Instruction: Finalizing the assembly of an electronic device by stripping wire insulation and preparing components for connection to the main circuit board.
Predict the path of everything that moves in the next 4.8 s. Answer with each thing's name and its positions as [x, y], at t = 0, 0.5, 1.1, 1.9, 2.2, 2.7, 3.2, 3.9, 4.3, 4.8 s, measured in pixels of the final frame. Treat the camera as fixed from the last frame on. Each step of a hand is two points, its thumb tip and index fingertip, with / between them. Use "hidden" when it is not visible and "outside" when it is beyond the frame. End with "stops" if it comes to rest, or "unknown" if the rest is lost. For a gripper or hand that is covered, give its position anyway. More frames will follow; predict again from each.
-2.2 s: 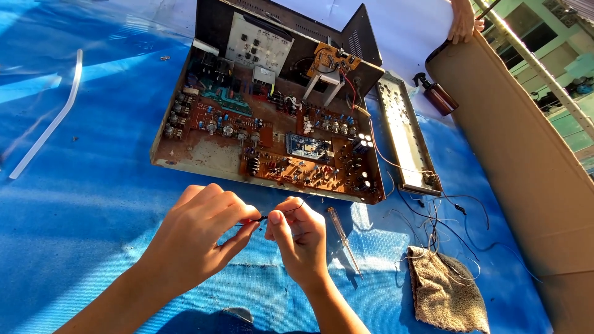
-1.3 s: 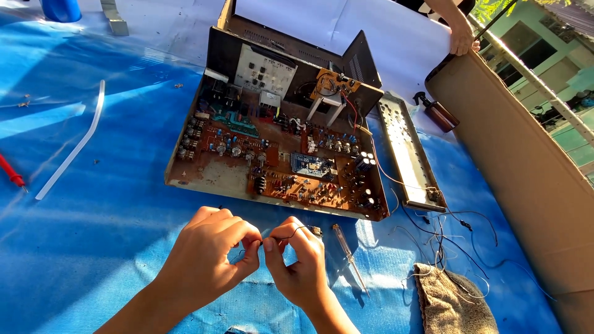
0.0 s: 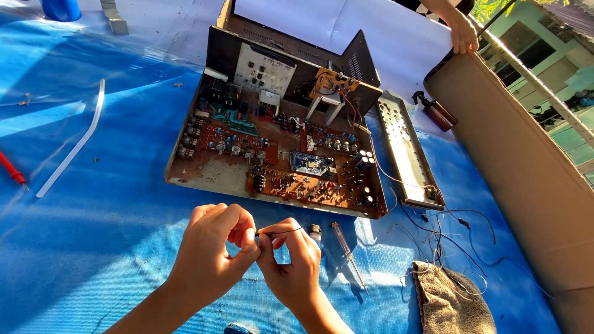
left hand: [253, 235]/[248, 242] [260, 235]/[260, 243] [256, 234]/[254, 239] [257, 236]/[252, 243] [256, 236]/[255, 241] [255, 242]/[250, 245] [255, 234]/[248, 242] [256, 234]/[254, 241] [250, 230]/[251, 235] [241, 232]/[243, 224]
right hand: [264, 235]/[264, 237] [274, 230]/[266, 234] [258, 234]/[259, 238] [265, 243]/[268, 252] [266, 244]/[270, 253] [265, 251]/[265, 254] [262, 234]/[261, 235] [266, 247]/[265, 243] [268, 250]/[269, 244] [283, 240]/[281, 239]

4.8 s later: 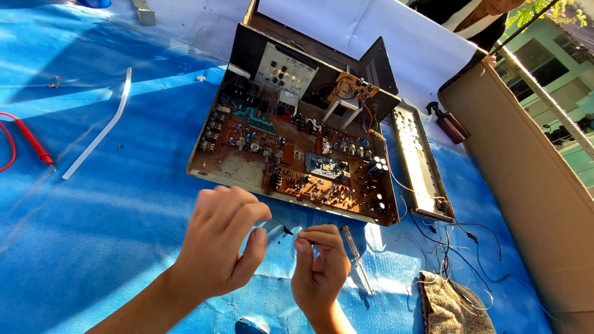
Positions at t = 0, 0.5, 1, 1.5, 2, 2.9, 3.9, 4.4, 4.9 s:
thin black wire with taped splices: [290, 233] [291, 239] [286, 238] [289, 238] [293, 237] [303, 229] [309, 229] [297, 233] [304, 235]
left hand: [266, 229]/[267, 221] [288, 244]/[275, 248] [286, 240]/[272, 247] [284, 246]/[268, 254] [287, 245]/[271, 255] [290, 243]/[280, 253] [297, 246]/[283, 245] [280, 241]/[292, 231] [283, 238]/[286, 228]
right hand: [302, 240]/[300, 239] [300, 233]/[295, 242] [295, 224]/[289, 235] [299, 222]/[296, 238] [305, 219]/[300, 234] [317, 213]/[312, 228] [333, 214]/[324, 226] [309, 233]/[302, 233] [324, 235]/[311, 235]

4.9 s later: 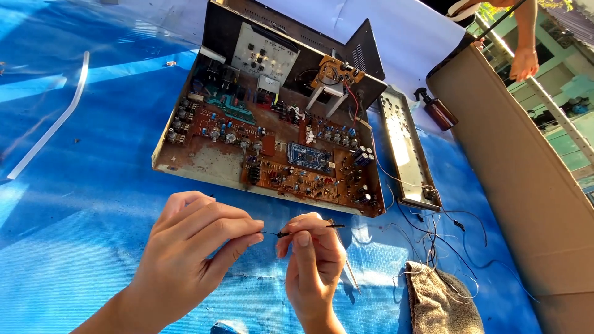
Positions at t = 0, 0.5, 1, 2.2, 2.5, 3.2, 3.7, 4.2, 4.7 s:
thin black wire with taped splices: [281, 235] [285, 229] [285, 247] [277, 216] [275, 214] [268, 204] [266, 199] [250, 206] [246, 211]
left hand: [258, 239]/[261, 229] [258, 239]/[256, 245] [264, 263]/[243, 278] [256, 230]/[261, 223] [247, 224]/[255, 217] [221, 194]/[218, 171] [222, 191]/[231, 178] [210, 188]/[221, 175] [208, 189]/[218, 169]
right hand: [303, 233]/[290, 234] [309, 235]/[296, 232] [307, 225]/[299, 241] [298, 217]/[293, 206] [322, 215]/[291, 214] [320, 211]/[305, 205] [323, 220]/[310, 210] [303, 218]/[287, 212] [303, 218]/[289, 210]

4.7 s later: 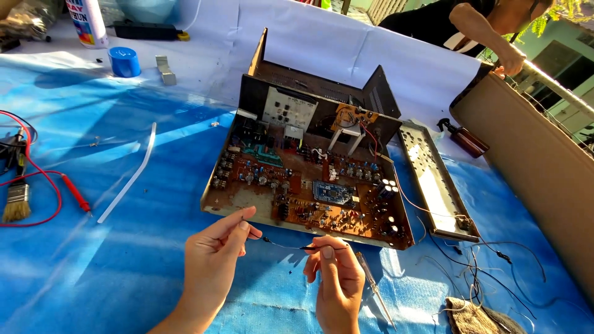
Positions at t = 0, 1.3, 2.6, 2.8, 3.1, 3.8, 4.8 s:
thin black wire with taped splices: [276, 244] [281, 237] [282, 243] [282, 243] [286, 241] [290, 243] [283, 237]
left hand: [244, 226]/[252, 209] [243, 221]/[254, 219] [251, 228]/[264, 216] [252, 228]/[265, 215] [253, 228]/[257, 213] [255, 228]/[261, 230] [243, 221]/[249, 216]
right hand: [326, 249]/[313, 242] [330, 249]/[316, 243] [332, 250]/[318, 245] [332, 249]/[318, 244] [335, 248]/[320, 244] [339, 248]/[323, 246] [350, 247]/[333, 241]

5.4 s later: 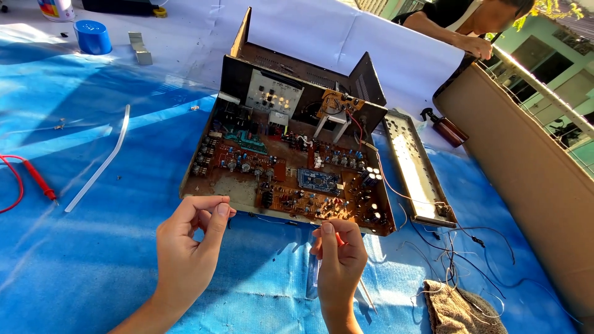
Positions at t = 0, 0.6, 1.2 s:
right hand: [327, 226]/[322, 228] [338, 230]/[333, 234] [344, 234]/[336, 236]

